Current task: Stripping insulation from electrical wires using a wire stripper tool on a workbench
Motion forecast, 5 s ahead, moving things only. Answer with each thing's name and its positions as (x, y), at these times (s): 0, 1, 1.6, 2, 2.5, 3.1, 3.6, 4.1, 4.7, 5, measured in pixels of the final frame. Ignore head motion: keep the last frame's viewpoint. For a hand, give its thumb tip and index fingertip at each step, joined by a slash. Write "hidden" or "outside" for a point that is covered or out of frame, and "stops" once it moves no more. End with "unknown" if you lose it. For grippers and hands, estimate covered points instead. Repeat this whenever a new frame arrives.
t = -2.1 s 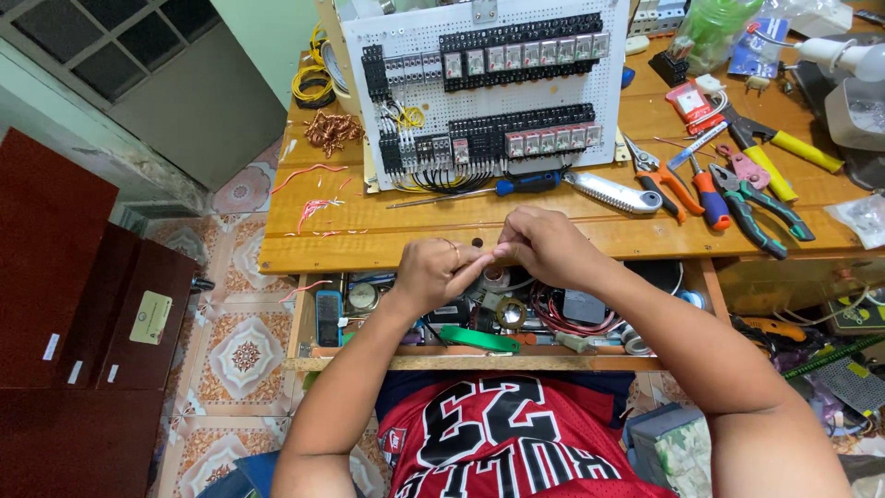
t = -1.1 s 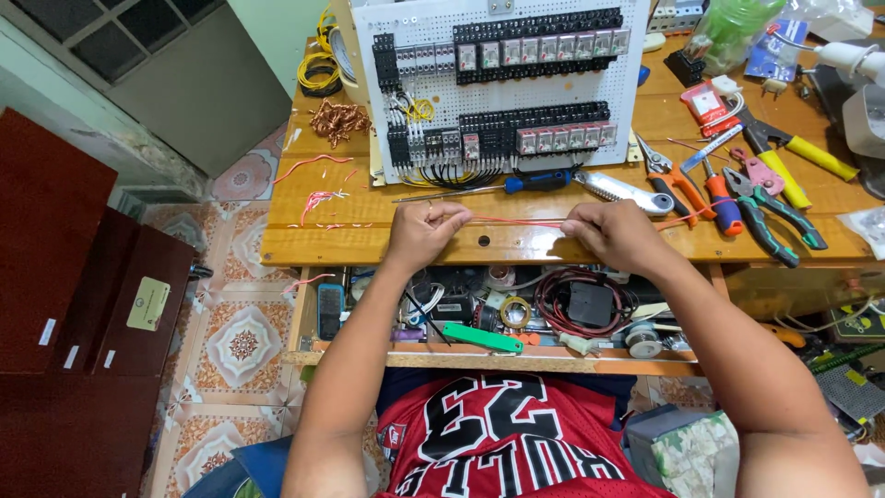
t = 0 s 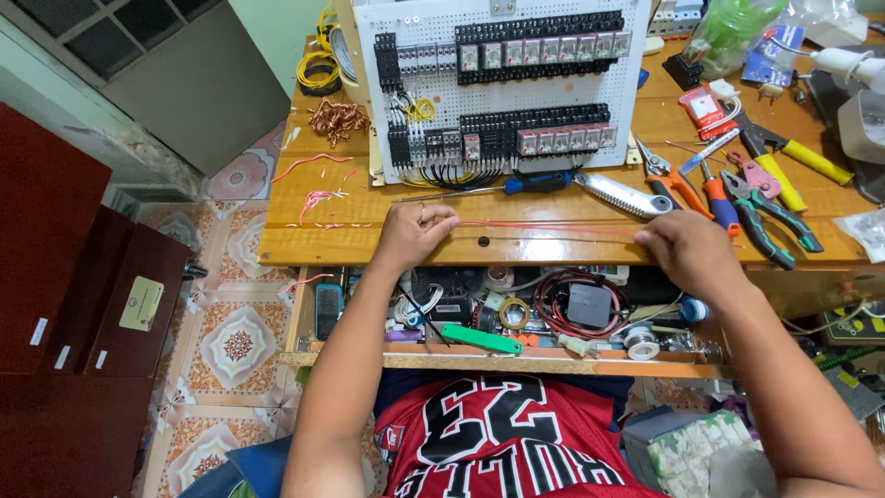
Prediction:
long red electrical wire: (553, 225) (558, 226) (472, 222) (586, 225) (592, 222) (584, 220) (588, 222) (598, 221) stops
silver utility knife: (624, 195) (612, 194) (503, 213) (475, 215) (468, 213) (468, 221) stops
left hand: (457, 220)/(455, 218) (452, 222)/(452, 217) (448, 210)/(450, 208) (443, 207)/(447, 211) (448, 215)/(445, 215) (447, 225)/(448, 221) stops
right hand: (637, 235)/(646, 239) (621, 204)/(614, 180) (505, 227)/(496, 205) (472, 223)/(468, 213) (469, 218)/(465, 212) (471, 228)/(466, 221) (472, 230)/(468, 224) (475, 228)/(470, 218) (475, 227)/(471, 221) (477, 228)/(476, 223)

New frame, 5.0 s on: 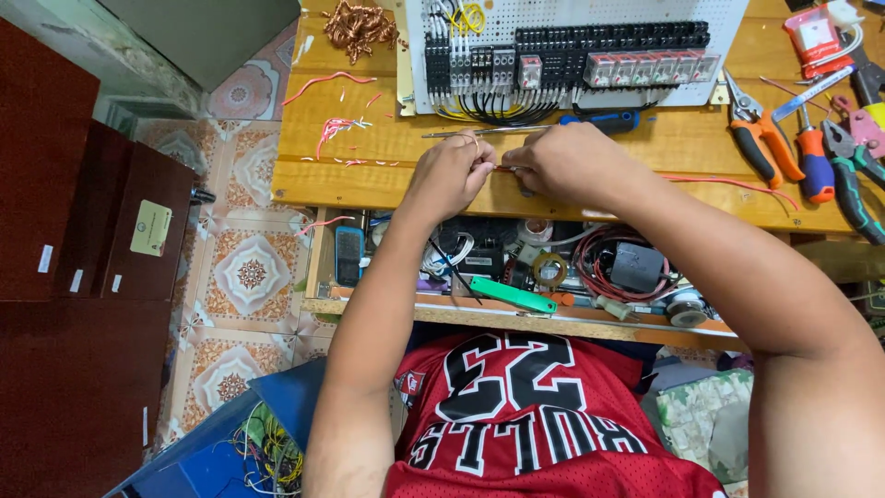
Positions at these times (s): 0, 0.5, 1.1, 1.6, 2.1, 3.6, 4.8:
long red electrical wire: (673, 178) (645, 173) (637, 173) (637, 172) (639, 172) (638, 173) (649, 175)
silver utility knife: (520, 170) (564, 176) (622, 183) (625, 183) (622, 185) (629, 188) hidden

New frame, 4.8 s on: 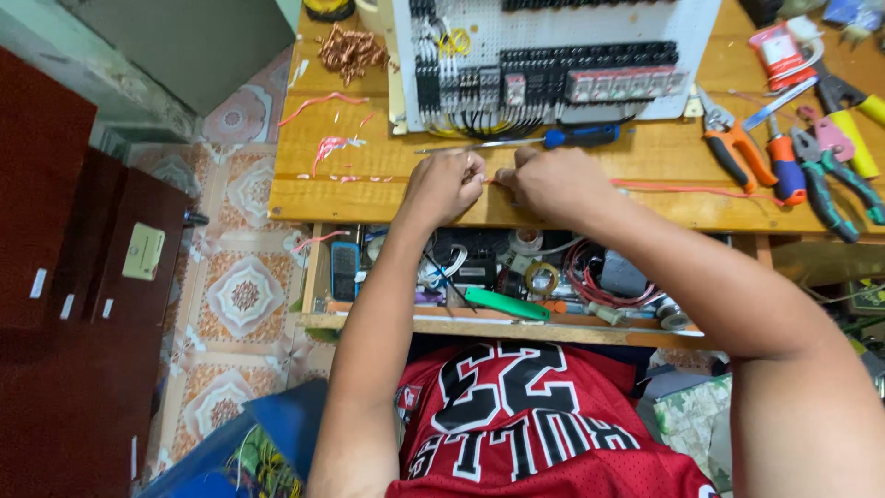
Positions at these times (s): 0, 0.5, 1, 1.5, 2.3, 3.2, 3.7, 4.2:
long red electrical wire: (629, 184) (627, 185) (628, 185) (629, 184) (631, 184) (571, 182) (565, 168) (522, 195)
silver utility knife: hidden (620, 195) (621, 195) (621, 195) (625, 196) (663, 146) (647, 157) (656, 158)
left hand: (482, 177)/(476, 176) (479, 178)/(475, 176) (479, 178)/(475, 178) (479, 178)/(475, 176) (481, 178)/(475, 176) (483, 176)/(480, 169) (488, 167)/(482, 165) (519, 197)/(513, 194)
right hand: (513, 187)/(524, 189) (516, 189)/(520, 188) (513, 184)/(528, 185) (523, 186)/(535, 190) (525, 186)/(531, 188) (603, 163)/(589, 157) (597, 168)/(595, 152) (531, 199)/(518, 192)

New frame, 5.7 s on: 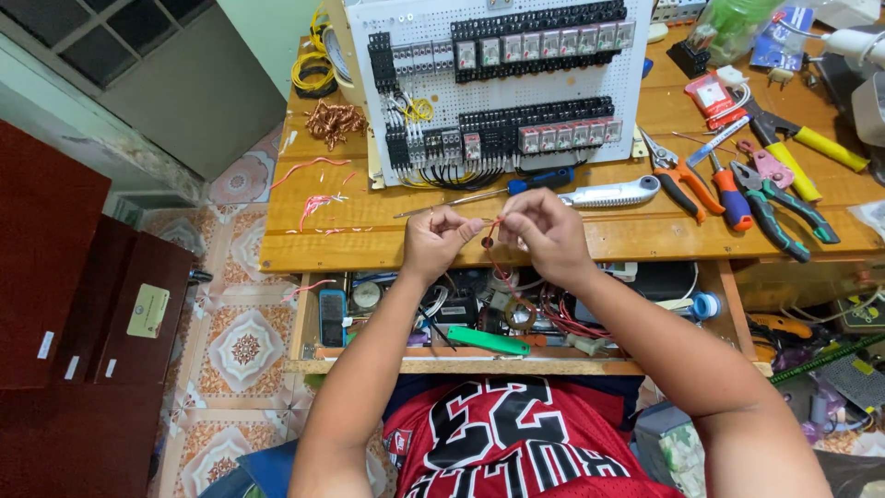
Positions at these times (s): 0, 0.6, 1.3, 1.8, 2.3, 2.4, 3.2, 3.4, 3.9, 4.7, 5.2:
long red electrical wire: (492, 252) (484, 264) (446, 282) (450, 288) (452, 290) (453, 291) (517, 268) (518, 266) (504, 269) (500, 263) (493, 278)
left hand: (481, 221)/(470, 223) (485, 225)/(475, 229) (473, 222)/(461, 216) (471, 222)/(460, 215) (470, 217)/(458, 212) (470, 218)/(458, 213) (469, 214)/(456, 211) (469, 214)/(456, 211) (425, 174)/(416, 196) (434, 254)/(429, 253) (401, 210)/(396, 211)
right hand: (508, 215)/(508, 213) (509, 212)/(506, 202) (478, 252)/(492, 263) (480, 271)/(496, 282) (480, 292)/(498, 301) (481, 295)/(500, 304) (504, 319)/(528, 335) (509, 321)/(531, 340) (532, 424)/(553, 440) (395, 203)/(404, 205) (456, 214)/(443, 235)

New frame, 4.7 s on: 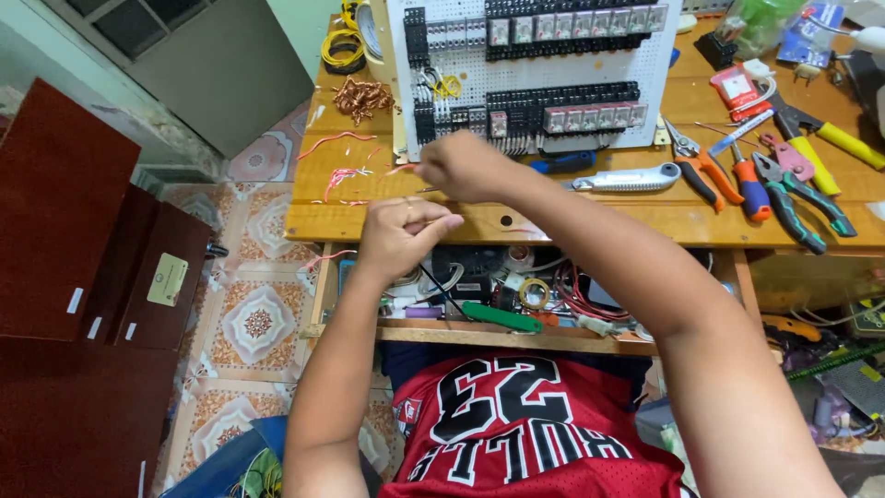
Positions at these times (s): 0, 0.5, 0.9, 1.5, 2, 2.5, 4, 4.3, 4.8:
long red electrical wire: (523, 231) (515, 244) (522, 249) (526, 233) (502, 255) (518, 256) (531, 250) (530, 248) (533, 240)
short strip of red insulation: (402, 169) (399, 181) (397, 191) (394, 206) stops
left hand: (459, 219)/(454, 219) (430, 174)/(425, 175) (475, 160)/(471, 161) (482, 176)/(485, 163) (522, 217)/(555, 164) (536, 221)/(554, 184) (536, 221)/(494, 211) (533, 222)/(484, 215) (532, 204)/(486, 211)
right hand: (421, 172)/(429, 175) (483, 181)/(469, 201) (527, 222)/(512, 190) (533, 203)/(535, 186) (527, 216)/(526, 211) (540, 214)/(538, 222) (528, 222)/(528, 197) (526, 223)/(526, 202) (531, 206)/(533, 181)

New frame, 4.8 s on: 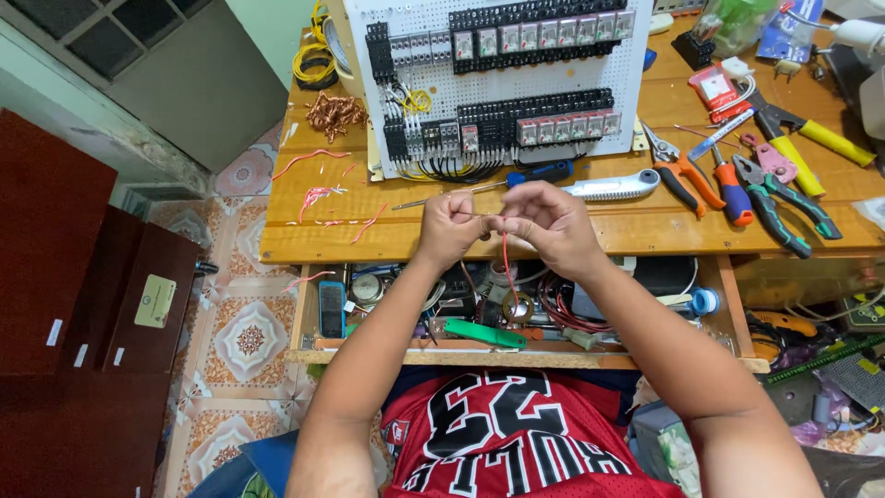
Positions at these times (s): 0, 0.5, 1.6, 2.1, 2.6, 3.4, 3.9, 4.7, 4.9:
long red electrical wire: (506, 257) (491, 217) (537, 219) (550, 223) (488, 215) (472, 220) stops
silver utility knife: (608, 187) (608, 187) (608, 187) (589, 187) (508, 199) (496, 222) (490, 214) (479, 219) (481, 219)
left hand: (505, 219)/(458, 228) (473, 209)/(472, 206) (474, 214)/(470, 211) (470, 213)/(466, 209) (469, 217)/(465, 213) (461, 220)/(457, 218) stops
right hand: (501, 224)/(502, 197) (508, 216)/(499, 213) (602, 222)/(600, 213) (596, 197)/(596, 171) (506, 212)/(500, 189) (503, 232)/(492, 217) (501, 222)/(472, 201) (497, 223)/(478, 218) (496, 224)/(476, 218)

